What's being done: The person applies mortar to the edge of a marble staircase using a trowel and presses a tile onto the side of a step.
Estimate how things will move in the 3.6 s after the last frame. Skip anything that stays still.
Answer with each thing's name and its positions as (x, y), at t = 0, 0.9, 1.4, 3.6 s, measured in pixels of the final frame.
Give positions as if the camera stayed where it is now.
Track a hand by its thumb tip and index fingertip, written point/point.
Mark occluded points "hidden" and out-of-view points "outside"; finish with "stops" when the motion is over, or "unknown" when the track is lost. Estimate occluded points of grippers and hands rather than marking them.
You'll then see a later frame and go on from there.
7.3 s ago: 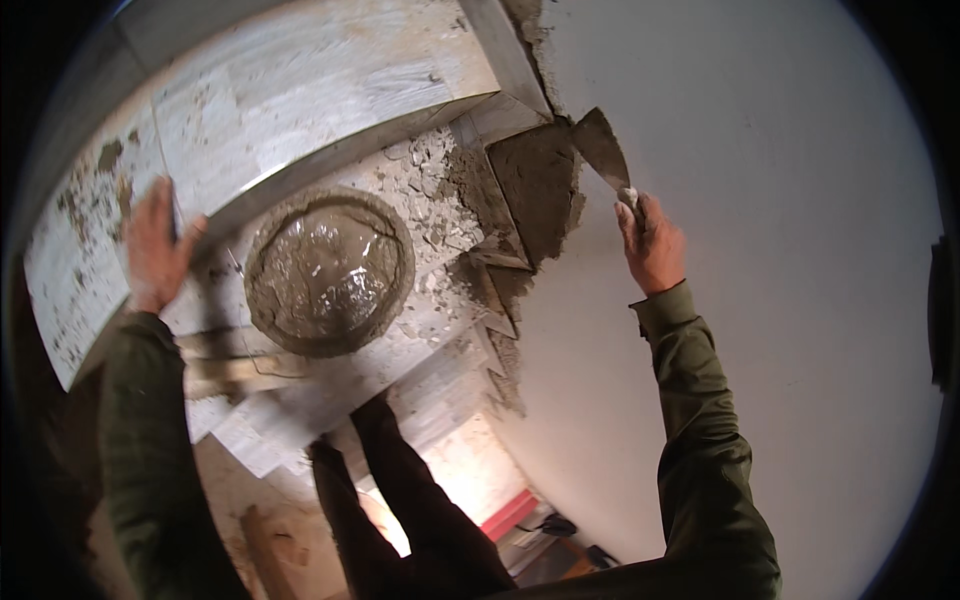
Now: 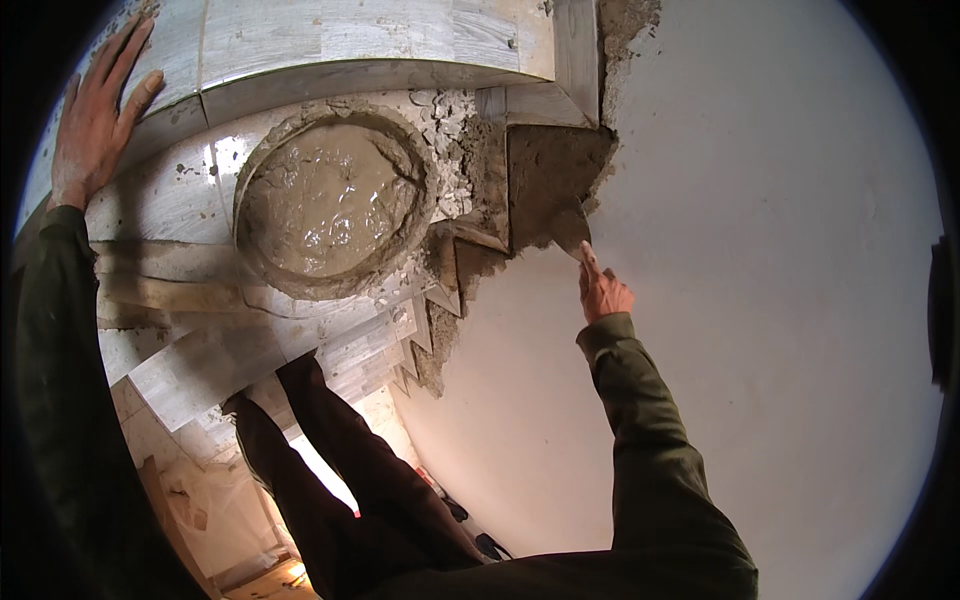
metal trowel with pale handle: (574, 237) (607, 201) (589, 179) (564, 162)
right hand: (584, 271)/(586, 244) (617, 233)/(619, 204) (605, 209)/(601, 182) (595, 170)/(576, 153)

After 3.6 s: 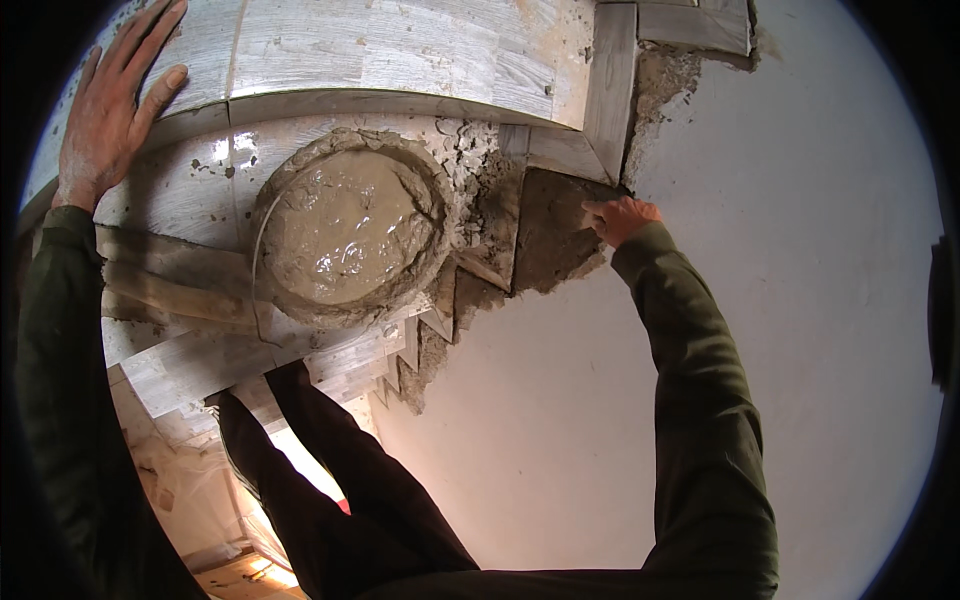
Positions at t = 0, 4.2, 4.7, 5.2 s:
metal trowel with pale handle: (576, 211) (540, 279) (551, 277) (508, 311)
right hand: (604, 224)/(589, 204) (558, 292)/(552, 277) (561, 308)/(559, 290) (508, 335)/(529, 319)

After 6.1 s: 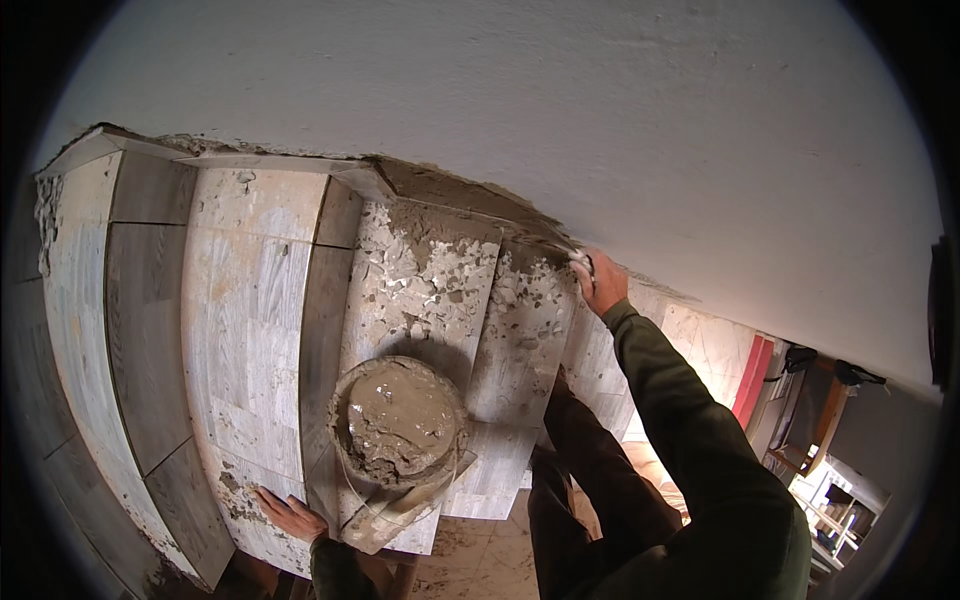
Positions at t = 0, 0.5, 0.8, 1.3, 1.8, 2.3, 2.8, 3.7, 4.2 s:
metal trowel with pale handle: (562, 249) (550, 241) (544, 237) (527, 231) (515, 225) (518, 229) (479, 214) (455, 206) (450, 205)
right hand: (576, 267)/(584, 250) (566, 260)/(576, 244) (562, 257)/(571, 241) (544, 252)/(553, 237) (535, 248)/(544, 233) (534, 251)/(542, 236) (501, 238)/(510, 222) (483, 231)/(494, 213) (476, 231)/(486, 212)

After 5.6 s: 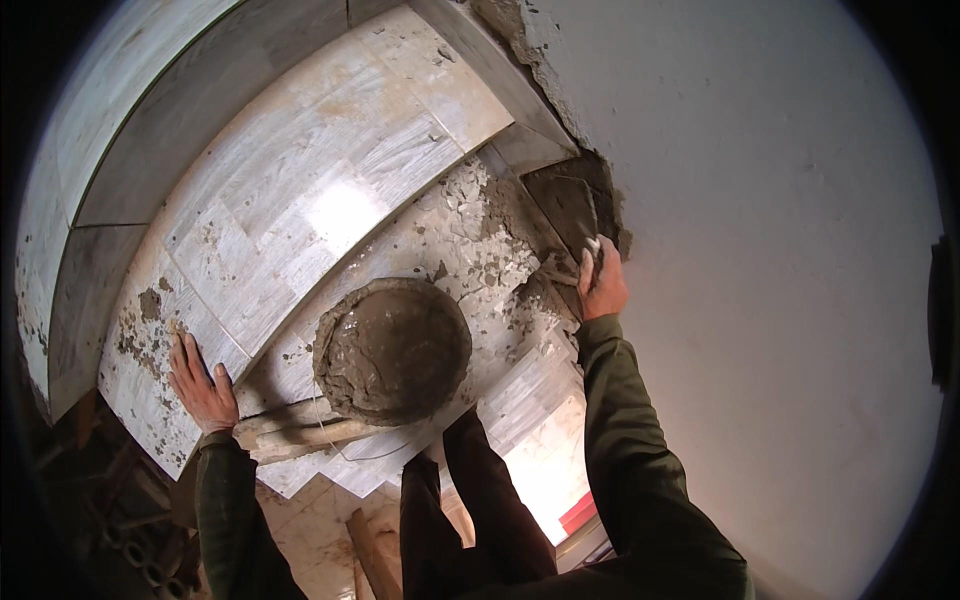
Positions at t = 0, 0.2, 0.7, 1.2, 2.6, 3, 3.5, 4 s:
metal trowel with pale handle: (582, 222) (586, 223) (581, 264) (590, 287) (567, 256) (559, 231) (554, 213) (581, 493)
right hand: (591, 256)/(605, 239) (591, 255)/(604, 240) (588, 296)/(601, 282) (591, 307)/(602, 295) (563, 286)/(575, 269) (562, 268)/(574, 252) (559, 256)/(568, 241) (575, 509)/(574, 508)

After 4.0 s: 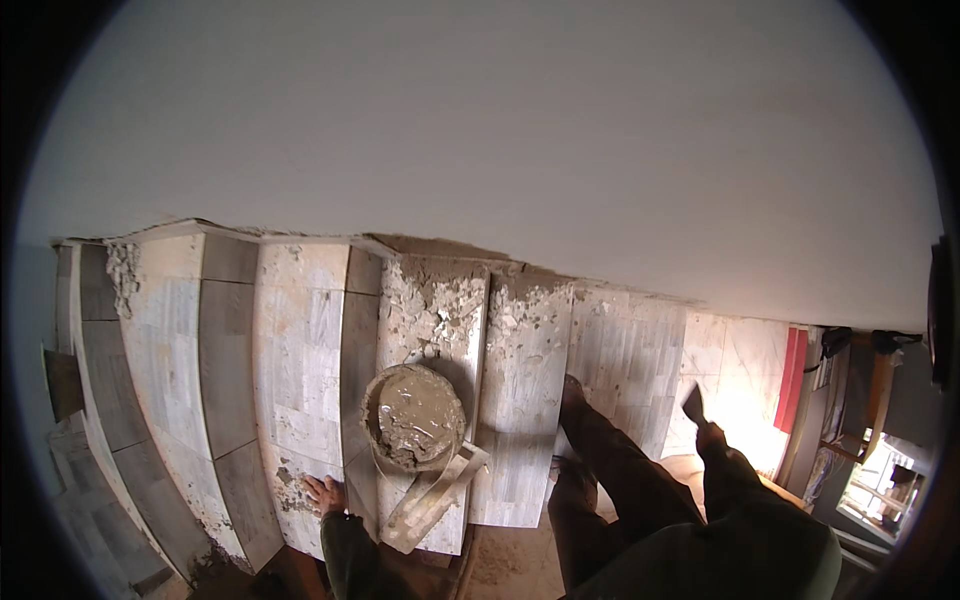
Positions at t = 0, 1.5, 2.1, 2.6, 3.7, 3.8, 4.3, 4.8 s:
metal trowel with pale handle: (696, 409) (505, 299) (374, 215) (373, 219) (373, 230) (381, 216) (443, 234) (449, 229)
left hand: (329, 475)/(307, 474) (650, 487)/(649, 481) (745, 420)/(747, 410) (735, 431)/(735, 421) (747, 431)/(749, 422) (735, 434)/(737, 425) (730, 441)/(733, 431) (728, 451)/(731, 442)
right hand: (699, 429)/(700, 428) (527, 280)/(500, 270) (353, 202)/(342, 193) (361, 212)/(344, 203) (350, 229)/(344, 220) (367, 216)/(361, 210) (429, 231)/(417, 225) (424, 227)/(416, 217)

